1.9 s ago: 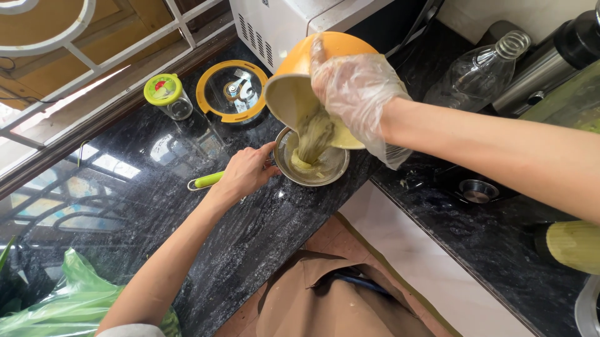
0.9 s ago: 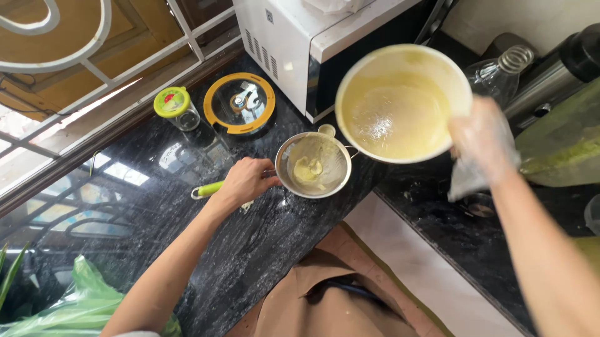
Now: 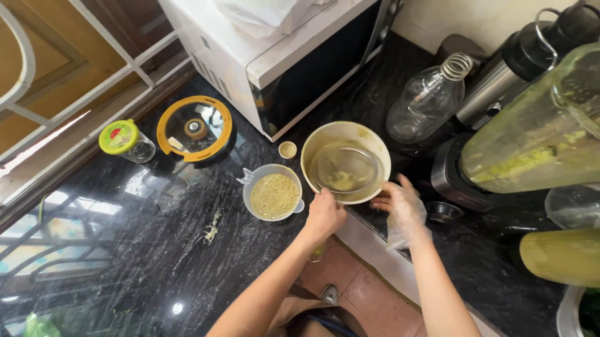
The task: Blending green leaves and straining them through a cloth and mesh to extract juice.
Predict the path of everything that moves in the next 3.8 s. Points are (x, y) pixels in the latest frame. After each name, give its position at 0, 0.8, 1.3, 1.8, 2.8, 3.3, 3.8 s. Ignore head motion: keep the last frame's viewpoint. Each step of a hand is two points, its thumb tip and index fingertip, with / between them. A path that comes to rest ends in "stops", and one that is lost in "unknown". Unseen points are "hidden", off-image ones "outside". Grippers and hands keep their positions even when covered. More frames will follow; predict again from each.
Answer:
clear plastic measuring cup: (274, 193) (260, 198) (228, 163) (423, 216) outside outside outside
left hand: (341, 204)/(332, 199) (230, 198)/(235, 189) (186, 173)/(196, 149) (383, 219)/(401, 181) outside outside outside
right hand: (385, 183)/(394, 175) (372, 253)/(372, 241) outside/(503, 335) outside outside outside outside

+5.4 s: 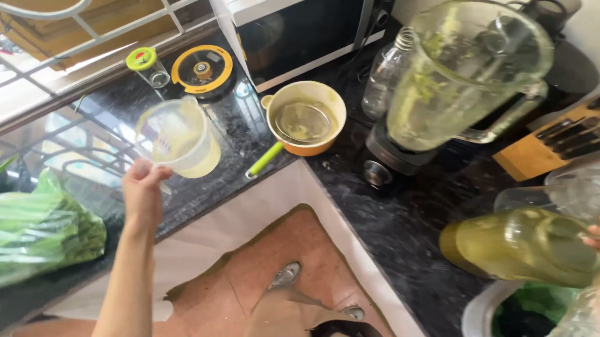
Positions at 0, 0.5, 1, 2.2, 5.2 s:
clear plastic measuring cup: (179, 139) (273, 65) stops
left hand: (169, 171)/(162, 171) (220, 158)/(189, 146) (403, 246)/(397, 234) unknown
right hand: (590, 239)/(570, 239) outside outside unknown

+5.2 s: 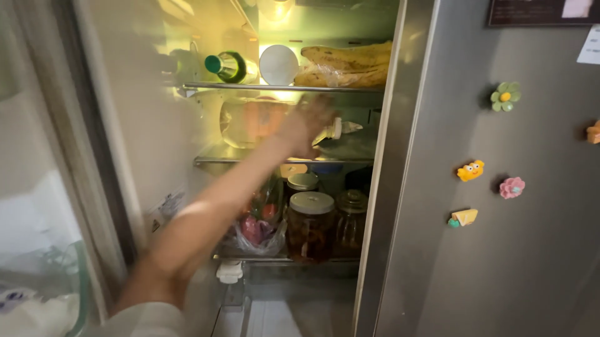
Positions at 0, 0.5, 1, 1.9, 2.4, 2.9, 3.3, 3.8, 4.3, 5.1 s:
plastic bottle of pale yellow liquid: (267, 124) (251, 120) outside hidden hidden hidden hidden outside outside outside
white bottle cap: (337, 128) (315, 123) outside hidden hidden hidden hidden outside outside outside
left hand: (317, 151)/(333, 107) (314, 132)/(314, 109) outside unknown

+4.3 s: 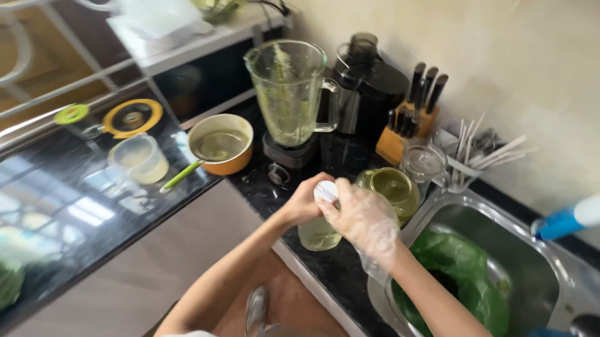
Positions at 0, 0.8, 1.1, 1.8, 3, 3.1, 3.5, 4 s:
plastic bottle of pale yellow liquid: (320, 227) (332, 207) (335, 213) (204, 95) (179, 60) (178, 59) (177, 60) (205, 88)
white bottle cap: (326, 192) (343, 182) (349, 179) (340, 113) (332, 110) (332, 111) (333, 108) (307, 83)
left hand: (340, 215)/(338, 187) (317, 235)/(338, 183) (320, 237)/(332, 189) (209, 126)/(201, 55) (189, 87)/(208, 23) (189, 87)/(208, 22) (187, 88)/(207, 23) (204, 106)/(202, 45)
right hand: (322, 200)/(340, 196) (327, 199)/(338, 191) (344, 204)/(337, 188) (339, 113)/(338, 103) (332, 106)/(332, 99) (333, 105)/(333, 100) (336, 100)/(334, 98) (303, 63)/(305, 72)

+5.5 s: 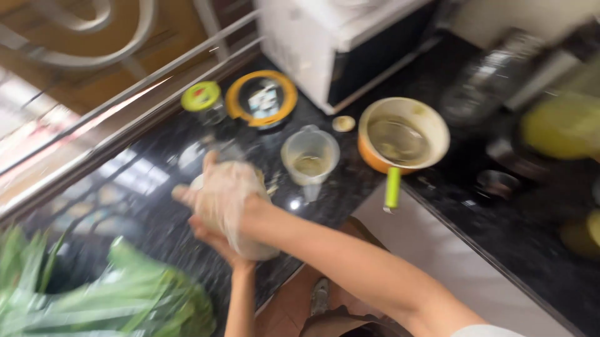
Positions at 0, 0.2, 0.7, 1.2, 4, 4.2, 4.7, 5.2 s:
plastic bottle of pale yellow liquid: (239, 217) (235, 203) hidden hidden hidden hidden hidden hidden
left hand: (235, 222)/(200, 218) (294, 221)/(241, 212) outside outside unknown
right hand: (188, 194)/(225, 157) (345, 195)/(355, 165) outside outside outside outside outside outside

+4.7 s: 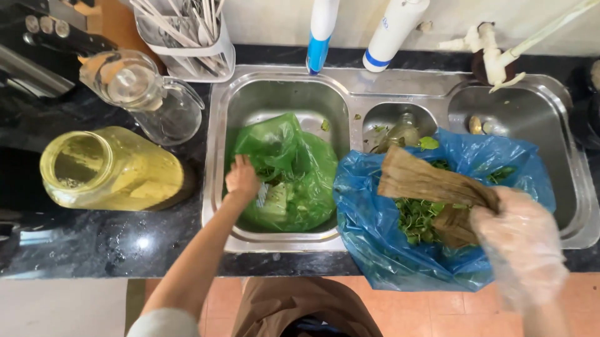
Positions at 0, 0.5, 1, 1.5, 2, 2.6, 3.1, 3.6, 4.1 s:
brown straining cloth: (445, 192) (495, 162) (478, 202) (367, 156) (267, 193) (278, 168) (284, 157) (281, 156) (276, 158)
green plastic bag with scraps: (284, 174) (291, 174) (288, 171) (287, 170) (274, 169) (272, 161) (282, 152) (280, 164) (271, 167)
left hand: (255, 179)/(245, 159) (269, 191)/(270, 186) (469, 210)/(466, 192) (256, 186)/(257, 176) (231, 208)/(228, 176) (267, 183)/(259, 151) (284, 146)/(273, 142) (269, 149)/(273, 137) (255, 133)/(248, 136)
right hand: (476, 207)/(476, 201) (508, 187)/(499, 181) (495, 184)/(485, 189) (378, 159)/(364, 168) (264, 178)/(256, 172) (293, 154)/(287, 154) (266, 172)/(283, 153) (278, 155)/(290, 162) (298, 157)/(302, 159)

